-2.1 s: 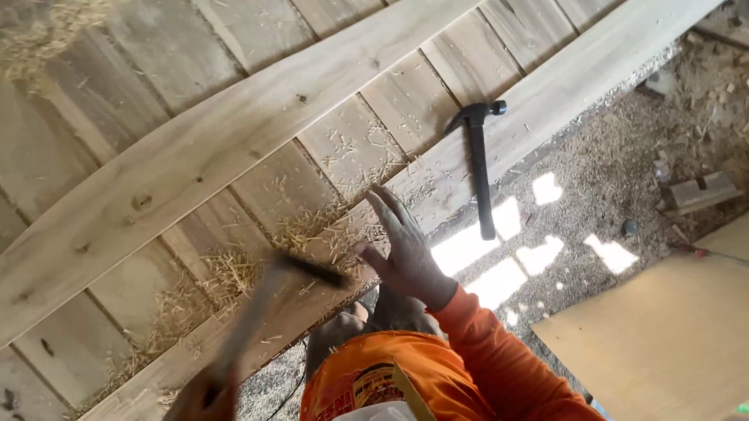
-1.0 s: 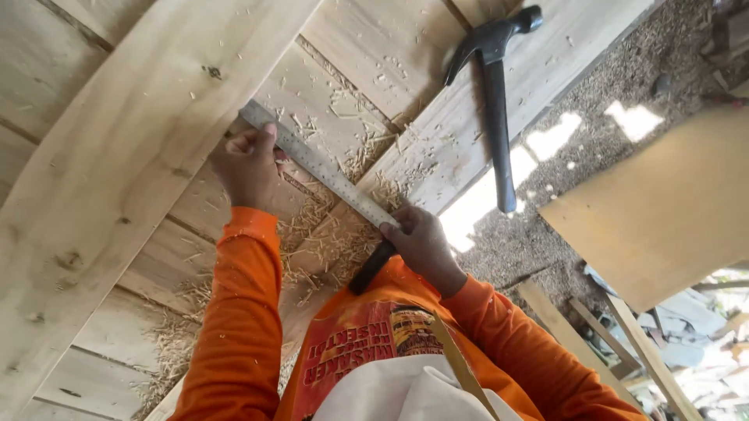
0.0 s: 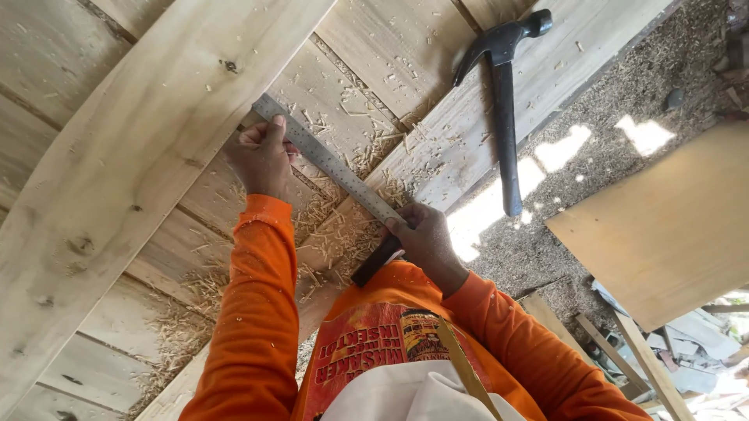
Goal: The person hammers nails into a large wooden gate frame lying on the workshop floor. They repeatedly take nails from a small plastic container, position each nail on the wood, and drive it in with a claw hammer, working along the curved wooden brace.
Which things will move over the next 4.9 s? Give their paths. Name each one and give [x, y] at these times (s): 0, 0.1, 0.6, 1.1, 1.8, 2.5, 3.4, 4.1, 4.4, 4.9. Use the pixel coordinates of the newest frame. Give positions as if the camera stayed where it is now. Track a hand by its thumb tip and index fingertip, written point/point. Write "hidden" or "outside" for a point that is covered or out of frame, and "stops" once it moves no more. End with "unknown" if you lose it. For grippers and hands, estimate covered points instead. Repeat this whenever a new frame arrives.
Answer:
metal try square with black handle: [349, 182] [345, 181] [366, 188] outside outside stops
black claw hammer: [503, 105] [503, 105] [503, 105] [503, 105] [515, 36] outside stops
left hand: [279, 117]/[282, 128] [278, 116]/[282, 128] [288, 121]/[292, 130] [398, 77]/[360, 39] [425, 91]/[391, 82] outside [519, 12]/[465, 41] outside outside outside
right hand: [390, 221]/[389, 221] [390, 220]/[389, 221] [418, 229]/[415, 231] outside [521, 59]/[540, 29] outside outside outside outside outside

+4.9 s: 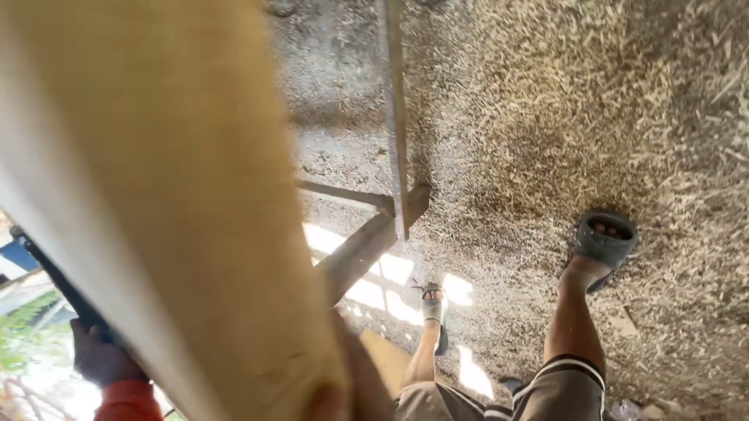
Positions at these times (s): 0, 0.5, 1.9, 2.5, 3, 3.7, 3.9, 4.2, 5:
black claw hammer: [58, 281] [58, 281] [58, 281] [58, 281] [58, 281] [65, 284] [72, 289] outside outside
small white plastic nail container: hidden hidden outside outside [18, 270] outside stops
left hand: [138, 325]/[138, 314] [452, 285]/[452, 278] [99, 391]/[89, 371] outside [1, 268]/[8, 267] outside outside outside outside
right hand: [599, 240]/[613, 237] [601, 236]/[611, 225] outside outside outside [17, 283]/[8, 275] [26, 280]/[24, 282] outside outside

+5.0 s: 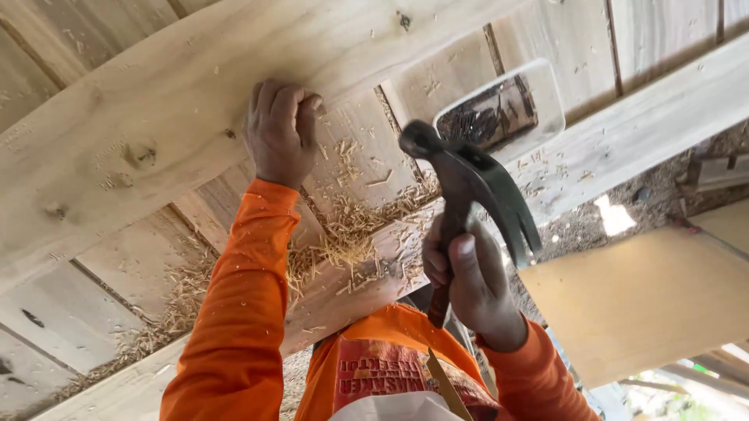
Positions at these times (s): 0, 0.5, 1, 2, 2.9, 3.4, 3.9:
black claw hammer: [459, 205] [375, 153] [383, 177] [379, 169] [386, 133] [370, 145] [368, 147]
small nail: hidden [325, 101] [328, 125] hidden hidden hidden hidden
left hand: [312, 96]/[304, 100] [320, 100]/[316, 100] [319, 115]/[310, 100] [281, 131]/[259, 91] [289, 127]/[264, 85] [282, 126]/[260, 91] [280, 132]/[256, 94]
right hand: [468, 242]/[434, 245] [372, 162]/[356, 174] [385, 178]/[374, 198] [372, 164]/[367, 188] [375, 159]/[367, 166] [356, 156]/[353, 164] [353, 147]/[353, 161]

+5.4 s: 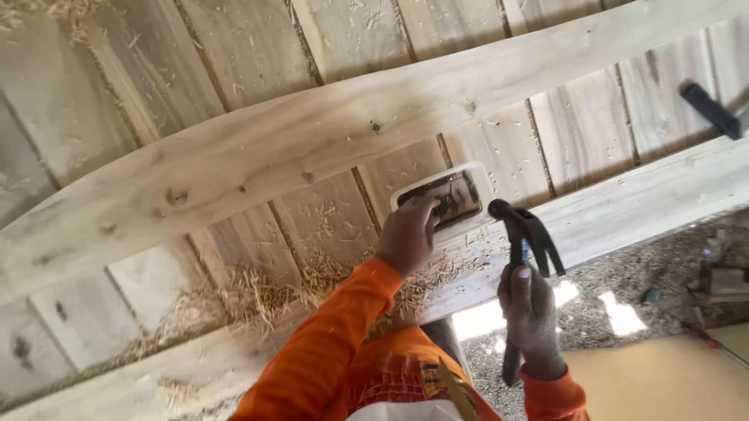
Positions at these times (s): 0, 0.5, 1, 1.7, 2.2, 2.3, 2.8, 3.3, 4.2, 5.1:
black claw hammer: [521, 257] [397, 235] [298, 131] [308, 117] [277, 130] [285, 116] [269, 126] [320, 181] [656, 266] [729, 155]
left hand: [425, 218]/[427, 206] [264, 104]/[264, 102] [265, 105]/[266, 101] [244, 106]/[240, 106] [240, 106]/[232, 112] [238, 103]/[231, 108] [226, 111]/[226, 111] [204, 114]/[203, 101] [421, 213]/[412, 211] [633, 56]/[627, 56]
right hand: [525, 265]/[503, 292] [401, 242]/[389, 266] [293, 144]/[297, 173] [284, 128]/[289, 158] [279, 131]/[290, 160] [286, 125]/[292, 155] [264, 131]/[277, 157] [313, 188]/[323, 216] [663, 277]/[625, 288] [748, 162]/[716, 188]

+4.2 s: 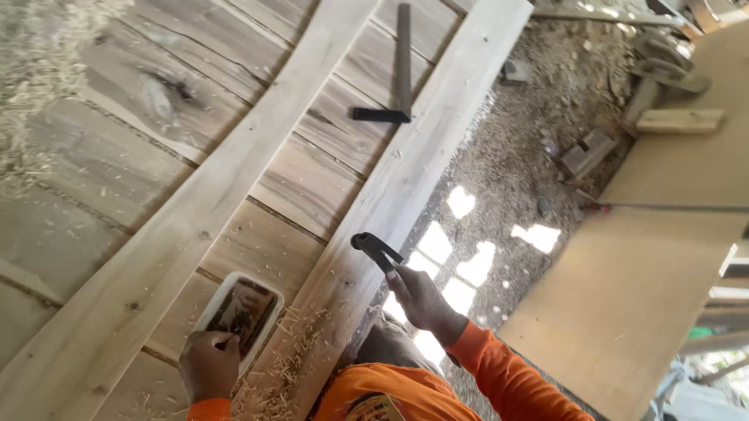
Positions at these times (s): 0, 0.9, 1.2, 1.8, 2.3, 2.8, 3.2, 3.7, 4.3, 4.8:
black claw hammer: [389, 267] [383, 155] [441, 103] [433, 65] outside outside outside outside [331, 4] [394, 55]
small nail: hidden [277, 131] [288, 88] [308, 11] [309, 0] [306, 3] hidden hidden hidden hidden
left hand: [232, 340]/[226, 342] [274, 136]/[272, 137] [306, 52]/[306, 48] [308, 13]/[307, 13] [305, 3]/outside [302, 10]/[304, 5] [291, 27]/[290, 31] [293, 27]/[293, 28] [223, 194]/[226, 203] unknown
right hand: [389, 277]/[389, 294] [389, 156]/[396, 178] [448, 107]/[445, 132] [437, 59]/[434, 89] outside outside outside outside [333, 5]/[343, 20] [395, 49]/[400, 79]

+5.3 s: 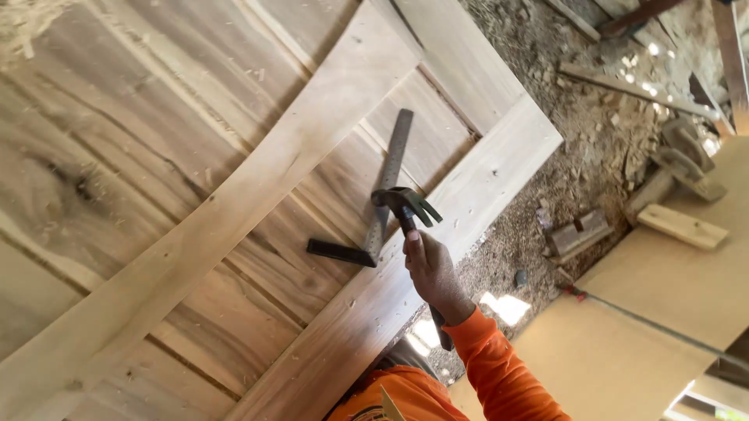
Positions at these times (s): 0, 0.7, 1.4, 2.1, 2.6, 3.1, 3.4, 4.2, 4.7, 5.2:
black claw hammer: [411, 229] [416, 212] [370, 150] [356, 156] [382, 143] [343, 155] [331, 179] [306, 295] [312, 288] [332, 274]
small nail: hidden hidden hidden hidden hidden hidden hidden outside [174, 293] hidden
right hand: [414, 230]/[408, 254] [423, 217]/[411, 242] [375, 158]/[366, 181] [363, 164]/[355, 187] [366, 162]/[356, 179] [345, 162]/[353, 174] [327, 180]/[337, 203] [306, 299]/[321, 312] [313, 293]/[326, 309] [340, 290]/[350, 310]

